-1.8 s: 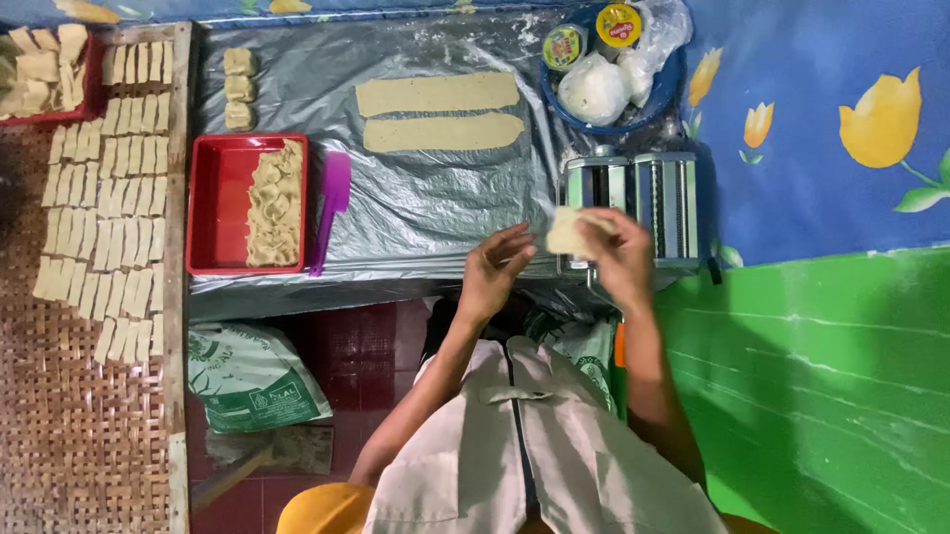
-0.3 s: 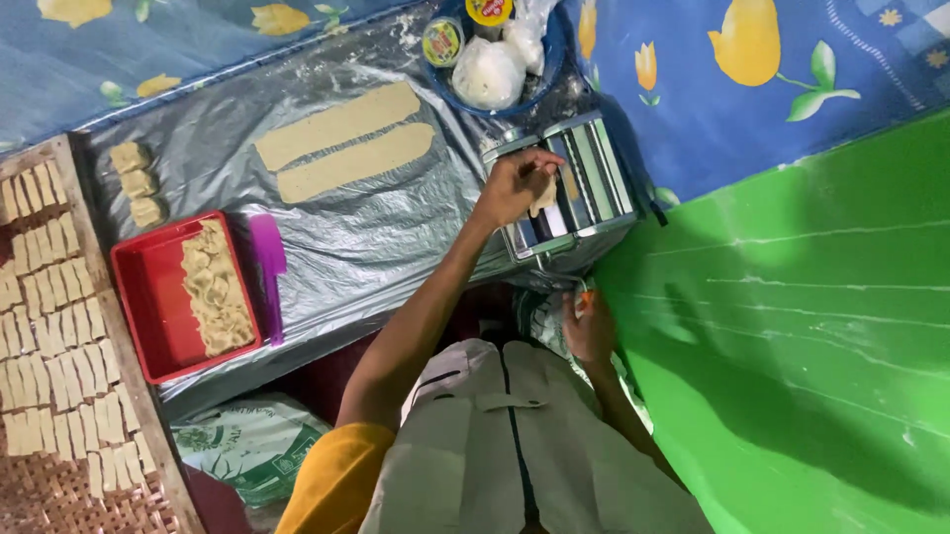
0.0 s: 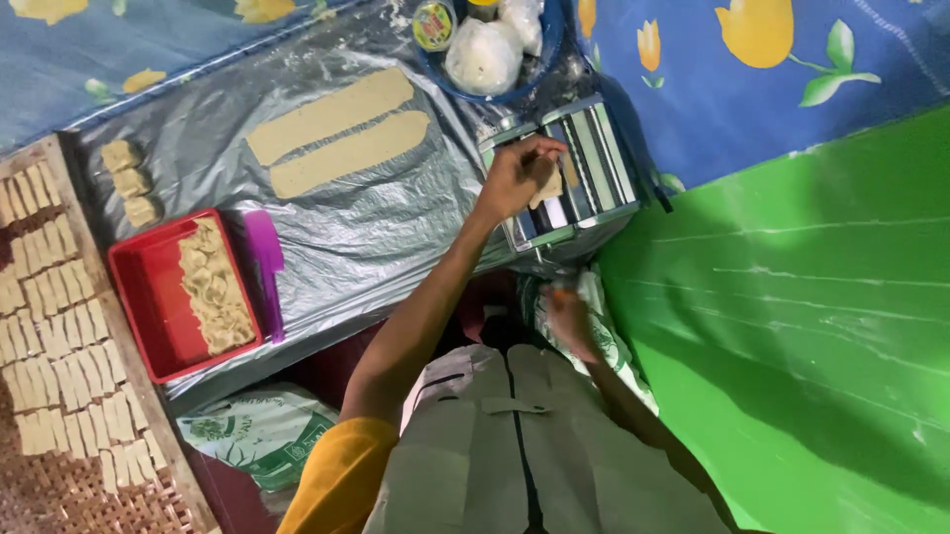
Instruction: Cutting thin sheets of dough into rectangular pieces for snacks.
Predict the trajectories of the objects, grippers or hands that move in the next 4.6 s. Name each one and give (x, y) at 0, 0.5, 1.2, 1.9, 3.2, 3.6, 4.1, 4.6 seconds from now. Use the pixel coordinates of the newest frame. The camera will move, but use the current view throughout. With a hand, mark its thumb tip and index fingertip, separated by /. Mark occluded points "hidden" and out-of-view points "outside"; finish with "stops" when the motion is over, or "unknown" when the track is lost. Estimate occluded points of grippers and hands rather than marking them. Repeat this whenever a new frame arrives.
pale dough piece / sheet: (548, 184) (540, 184) (540, 184) (498, 204) (485, 201) (490, 201) (485, 207) (473, 202)
pasta machine crank with orange handle: (561, 297) (504, 330) (603, 288) (540, 334) (612, 303) (590, 281) (567, 343) (543, 299)
left hand: (556, 158)/(569, 151) (486, 150)/(500, 129) (507, 199)/(516, 195) (472, 193)/(486, 195) (453, 203)/(462, 196) (448, 207)/(459, 197) (438, 218)/(445, 206) (448, 196)/(455, 189)
right hand: (545, 286)/(549, 310) (478, 338)/(500, 365) (596, 291)/(607, 317) (524, 338)/(541, 355) (590, 305)/(606, 325) (580, 278)/(587, 299) (544, 327)/(557, 343) (543, 294)/(550, 284)

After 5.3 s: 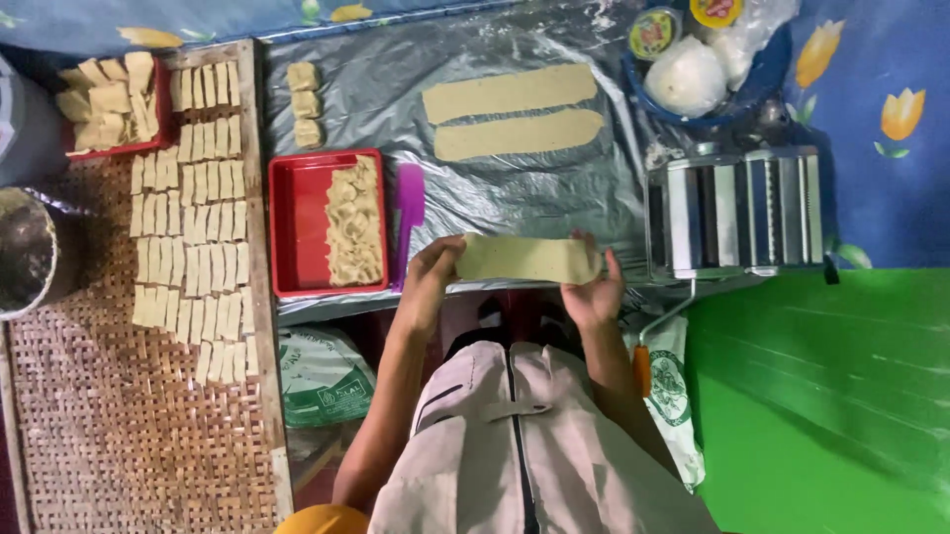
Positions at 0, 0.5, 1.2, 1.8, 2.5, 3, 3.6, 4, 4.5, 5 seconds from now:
pale dough piece / sheet: (527, 260) (505, 190) (503, 167) (504, 176) (470, 172) stops
purple plastic knife: (407, 220) (407, 220) (407, 220) (407, 220) (407, 220) (389, 212) (383, 216) (424, 201) (436, 202) (441, 223)
left hand: (459, 247)/(469, 243) (437, 182)/(440, 182) (436, 168)/(437, 168) (436, 192)/(430, 172) (410, 216)/(405, 201) (358, 232)/(357, 218) (350, 236)/(348, 220) (378, 218)/(381, 198) (422, 203)/(425, 189) (431, 200)/(430, 185)
right hand: (608, 247)/(588, 232) (597, 178)/(590, 157) (590, 161)/(585, 145) (594, 173)/(594, 156) (460, 209)/(452, 195) (395, 235)/(402, 220) (376, 244)/(399, 205) (417, 214)/(427, 220) (432, 220)/(443, 227) (440, 251)/(450, 251)

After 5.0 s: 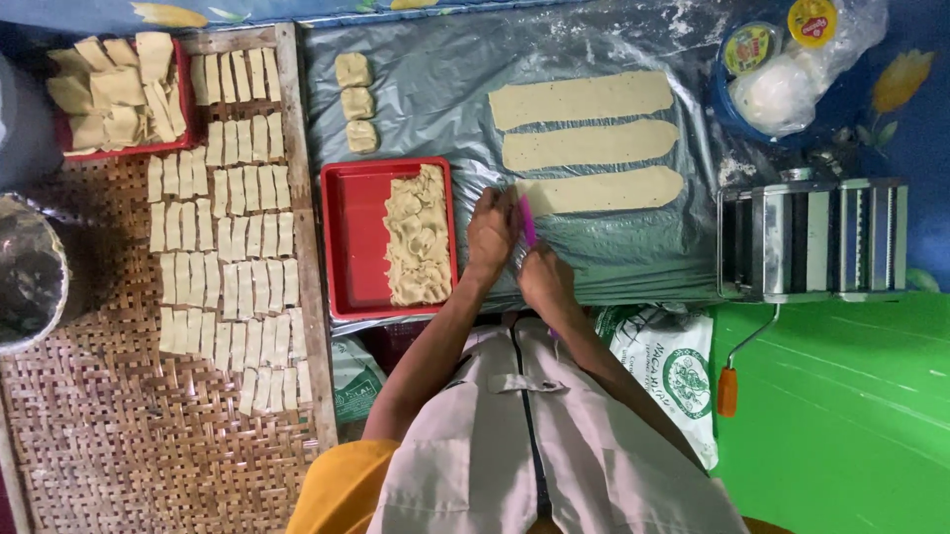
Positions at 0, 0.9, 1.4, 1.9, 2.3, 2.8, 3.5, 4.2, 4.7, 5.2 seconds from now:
purple plastic knife: (530, 234) (527, 252) (507, 249) (560, 245) (555, 212) (545, 207) (543, 206) (542, 217) (551, 244) (555, 208)
left hand: (519, 210)/(516, 194) (411, 211)/(410, 203) (444, 209)/(414, 200) (452, 229)/(429, 206) (526, 222)/(531, 198) (542, 217)/(532, 186) (539, 218)/(533, 186) (536, 224)/(532, 188) (528, 219)/(533, 186) (548, 222)/(543, 190)
right hand: (530, 263)/(534, 262) (527, 258)/(530, 269) (507, 254)/(513, 263) (556, 252)/(557, 269) (553, 223)/(556, 232) (545, 218)/(549, 225) (535, 228)/(546, 224) (535, 248)/(543, 242) (546, 276)/(552, 271) (550, 223)/(558, 231)

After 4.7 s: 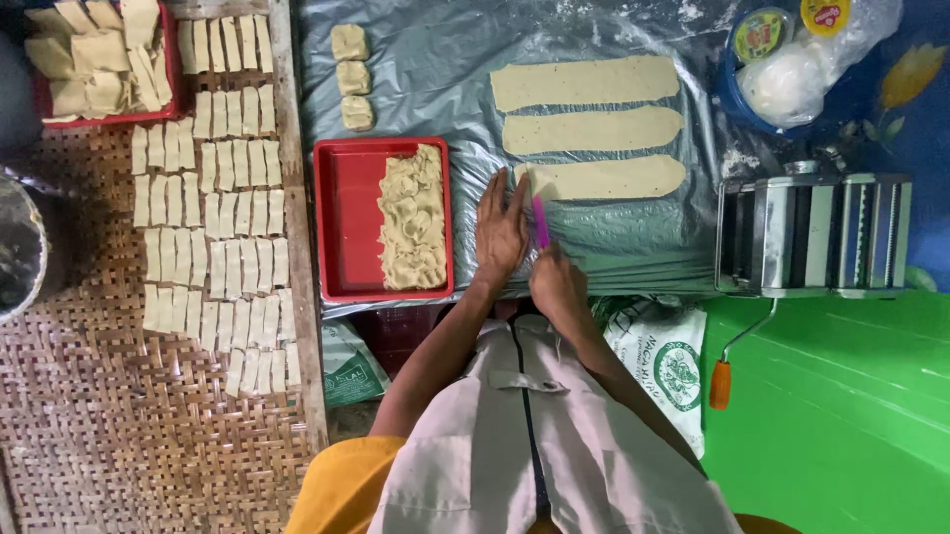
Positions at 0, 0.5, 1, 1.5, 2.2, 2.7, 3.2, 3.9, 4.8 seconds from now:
purple plastic knife: (542, 236) (547, 200) (542, 196) (539, 196) (563, 212) (553, 198) (554, 203) (569, 232) (565, 197)
left hand: (520, 210)/(525, 177) (540, 214)/(535, 181) (539, 218)/(534, 180) (532, 220)/(531, 180) (545, 213)/(547, 176) (547, 211)/(545, 177) (545, 212)/(546, 177) (547, 212)/(561, 177) (561, 208)/(560, 179)
right hand: (536, 268)/(543, 263) (542, 214)/(549, 223) (531, 219)/(545, 216) (524, 220)/(544, 212) (557, 226)/(561, 236) (545, 219)/(557, 220) (542, 216)/(557, 225) (566, 251)/(574, 248) (558, 211)/(569, 217)

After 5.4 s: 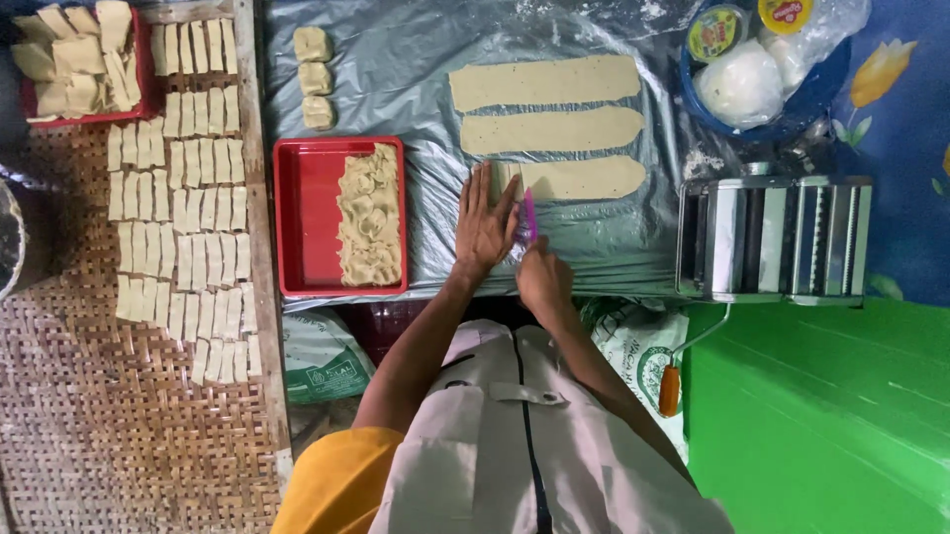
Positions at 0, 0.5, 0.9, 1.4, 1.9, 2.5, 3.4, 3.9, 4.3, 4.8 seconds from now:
purple plastic knife: (533, 231) (547, 194) (543, 195) (539, 192) (542, 217) (555, 212) (547, 197) (545, 199) (549, 214) (571, 232)
left hand: (520, 206)/(520, 177) (537, 212)/(539, 180) (536, 213)/(536, 180) (534, 214)/(536, 181) (534, 215)/(535, 181) (540, 216)/(543, 187) (539, 217)/(541, 188) (538, 218)/(540, 189) (538, 217)/(540, 190) (546, 219)/(554, 188)
right hand: (529, 258)/(538, 248) (539, 211)/(545, 217) (536, 209)/(544, 217) (534, 209)/(544, 212) (538, 237)/(543, 241) (549, 227)/(555, 233) (536, 216)/(553, 211) (535, 219)/(550, 217) (542, 246)/(556, 237) (566, 244)/(571, 250)

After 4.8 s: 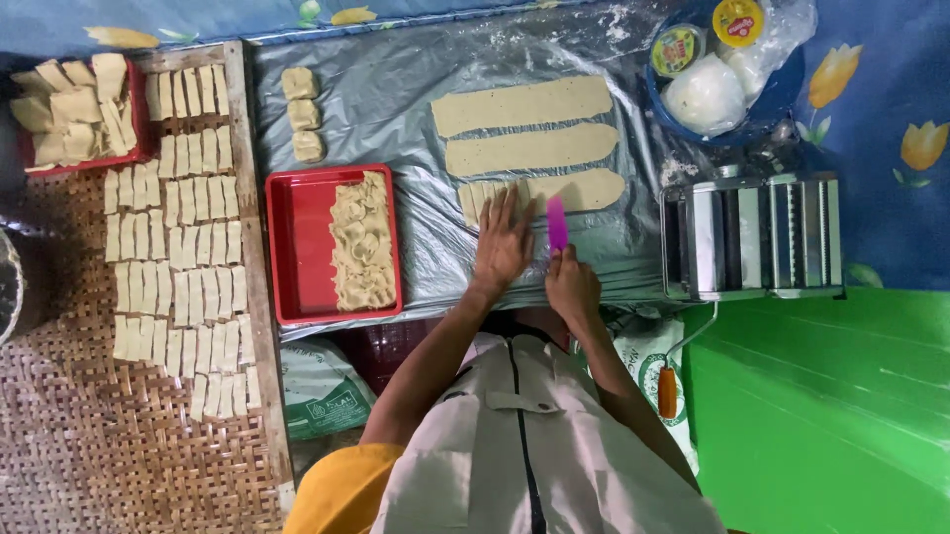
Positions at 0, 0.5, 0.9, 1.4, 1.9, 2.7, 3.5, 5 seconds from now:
purple plastic knife: (558, 242) (550, 214) (548, 214) (545, 217) (548, 223) (555, 248) (558, 214) (574, 212)
left hand: (532, 231)/(537, 201) (542, 230)/(540, 202) (543, 230)/(539, 202) (540, 233)/(539, 204) (540, 235)/(540, 207) (543, 241)/(547, 203) (551, 245)/(549, 205) (559, 237)/(565, 203)
right hand: (554, 253)/(559, 260) (548, 228)/(553, 234) (542, 231)/(552, 233) (536, 236)/(549, 233) (539, 246)/(549, 243) (554, 263)/(558, 269) (550, 240)/(561, 233) (569, 228)/(576, 232)

